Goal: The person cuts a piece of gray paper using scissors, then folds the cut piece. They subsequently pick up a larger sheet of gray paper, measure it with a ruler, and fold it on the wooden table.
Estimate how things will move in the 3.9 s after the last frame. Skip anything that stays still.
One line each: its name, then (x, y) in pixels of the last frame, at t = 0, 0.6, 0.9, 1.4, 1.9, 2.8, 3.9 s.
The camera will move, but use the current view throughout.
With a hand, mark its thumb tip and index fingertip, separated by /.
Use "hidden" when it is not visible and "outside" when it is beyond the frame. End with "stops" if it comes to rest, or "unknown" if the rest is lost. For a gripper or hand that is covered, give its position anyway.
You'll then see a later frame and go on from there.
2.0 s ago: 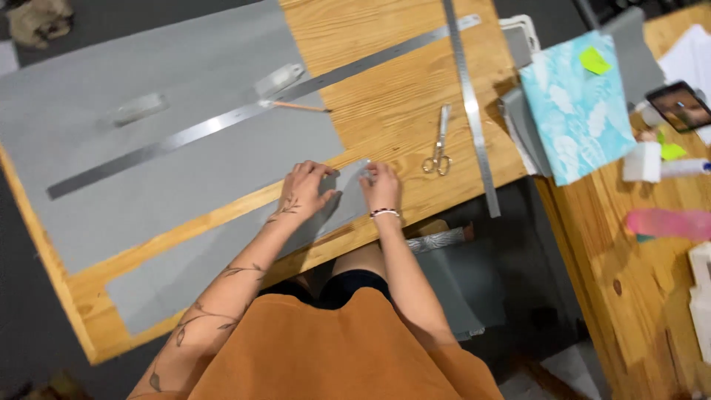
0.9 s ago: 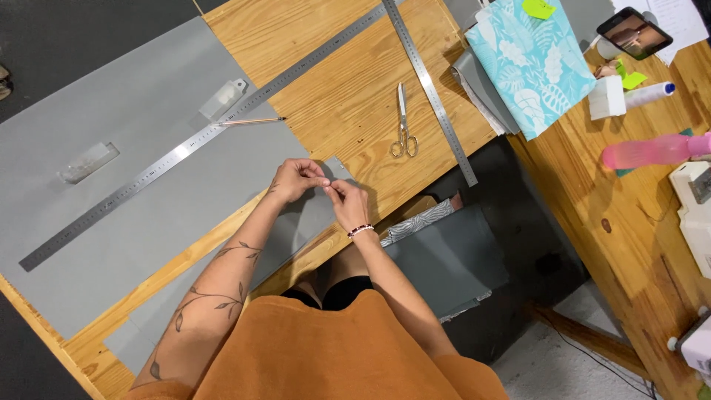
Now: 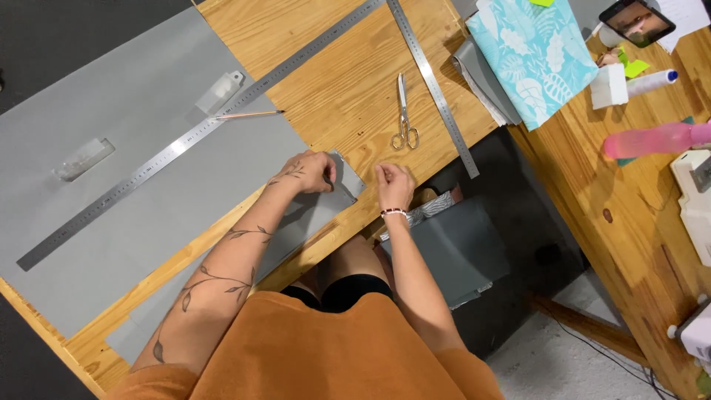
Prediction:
gray paper strip: (283, 231) (223, 254) (218, 255) stops
left hand: (331, 192)/(334, 183) (345, 201)/(342, 190) (346, 198)/(340, 193) (345, 198)/(339, 195) (357, 190)/(356, 180) (282, 319)/(276, 304) (329, 193)/(333, 186)
right hand: (376, 168)/(377, 166) (408, 168)/(395, 174) (392, 191)/(389, 182) (358, 223)/(384, 197) (407, 201)/(395, 194) (319, 290)/(301, 280) (377, 179)/(382, 178)

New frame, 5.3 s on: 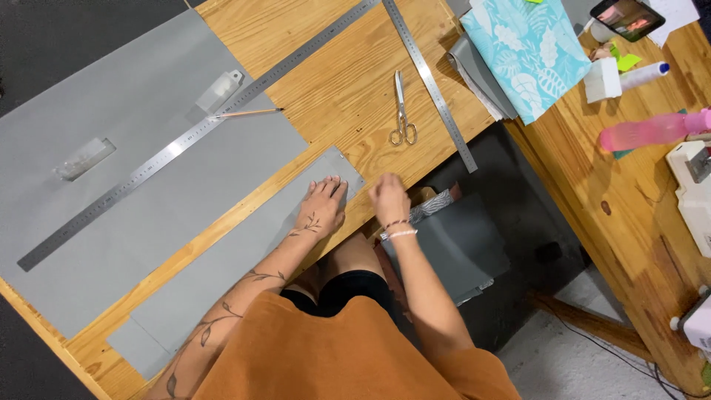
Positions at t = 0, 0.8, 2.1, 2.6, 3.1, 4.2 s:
left hand: (343, 214)/(344, 184) (341, 216)/(343, 184) (340, 198)/(336, 169) stops
right hand: (374, 188)/(378, 185) (354, 158)/(358, 150) (341, 159)/(345, 159) (341, 167)/(346, 163) (364, 164)/(367, 160) (376, 155)/(379, 155)

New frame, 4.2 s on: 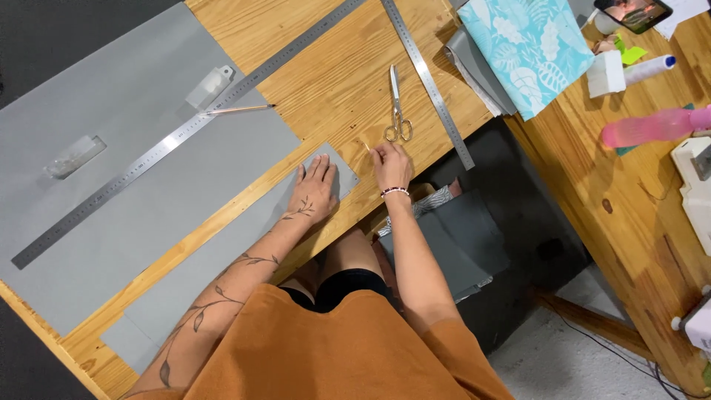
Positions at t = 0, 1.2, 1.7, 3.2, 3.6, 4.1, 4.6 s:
gray paper strip: (231, 253) (231, 256) (237, 254) (241, 259) (231, 265) (233, 264) (264, 224)
left hand: (333, 199)/(332, 166) (332, 196)/(341, 171) (249, 267)/(244, 248) (143, 339)/(147, 337) (131, 347)/(111, 361) (153, 339)/(140, 349) (267, 234)/(252, 233)
right hand: (373, 153)/(375, 153) (377, 162)/(380, 161) (346, 169)/(353, 160) (329, 179)/(337, 166) (310, 189)/(310, 176) (247, 255)/(247, 235) (235, 207)/(242, 211)

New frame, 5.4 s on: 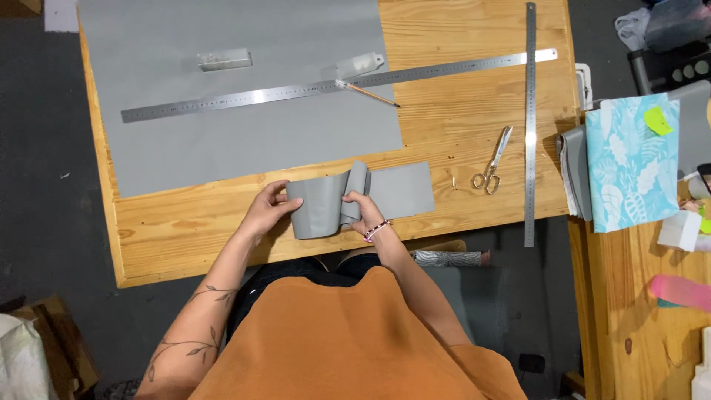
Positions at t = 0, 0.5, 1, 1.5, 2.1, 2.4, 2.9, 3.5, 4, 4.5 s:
gray paper strip: (333, 202) (347, 198) (357, 200) (356, 199) (344, 204) (343, 204) (386, 239) (432, 293) (450, 341) outside
left hand: (300, 202)/(285, 181) (312, 200)/(299, 190) (321, 195)/(305, 189) (320, 190)/(300, 187) (317, 189)/(296, 185) (307, 201)/(303, 188) (350, 222)/(349, 209) (438, 265)/(445, 255) (502, 258)/(493, 262) (441, 394)/(442, 397)
right hand: (345, 201)/(350, 194) (370, 197)/(385, 185) (394, 194)/(405, 186) (402, 196)/(429, 183) (393, 207)/(405, 198) (396, 208)/(402, 197) (432, 255)/(435, 247) (446, 324)/(459, 310) (430, 386)/(431, 380) outside

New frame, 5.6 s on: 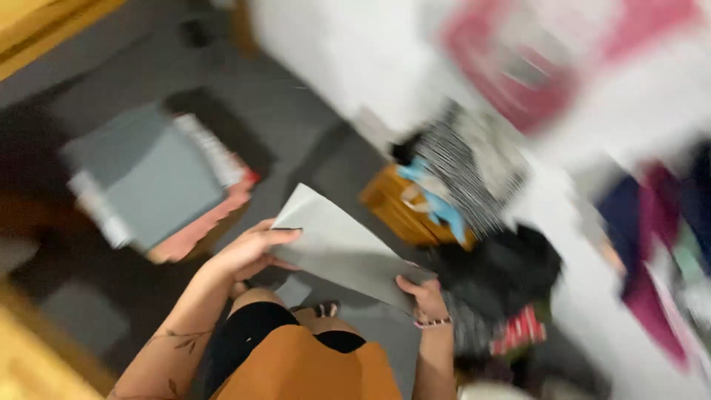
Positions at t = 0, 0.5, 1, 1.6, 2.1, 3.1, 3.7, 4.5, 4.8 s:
gray paper strip: (344, 247) (102, 252) outside outside outside outside stops
left hand: (305, 234)/(309, 227) outside outside outside outside outside outside outside outside
right hand: (395, 277)/(394, 272) (148, 227)/(146, 213) outside outside outside outside outside outside outside

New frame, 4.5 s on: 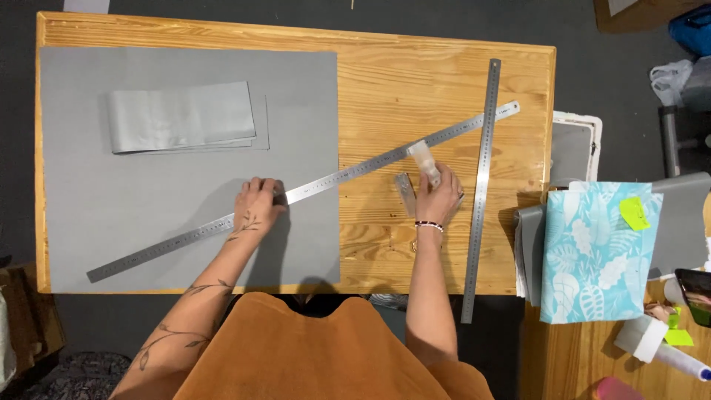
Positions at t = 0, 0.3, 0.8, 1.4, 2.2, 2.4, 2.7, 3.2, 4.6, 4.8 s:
gray paper strip: (183, 118) (183, 118) (183, 118) (183, 118) (183, 118) (183, 118) (196, 131) (196, 141) (299, 115) (299, 108)
large gray paper sheet: (191, 172) (191, 172) (191, 172) (191, 172) (191, 172) (191, 172) (191, 172) (191, 172) (104, 187) (151, 183)
long steel ruler: (311, 189) (308, 191) (269, 157) (274, 65) (259, 56) (239, 54) stops
left hand: (283, 209)/(278, 189) (276, 211)/(270, 199) (255, 156)/(257, 151) (269, 76)/(267, 58) (254, 47)/(256, 48) (198, 49)/(190, 42) (130, 119)/(120, 122) (132, 153)/(125, 140) outside (137, 215)/(143, 180)
right hand: (422, 175)/(434, 164) (361, 181)/(360, 164) (354, 154)/(366, 132) (352, 113)/(365, 85) (308, 130)/(320, 129) (326, 127)/(338, 107) (276, 133)/(294, 129) (246, 131)/(270, 129) (325, 185)/(343, 165) (322, 178)/(337, 165)

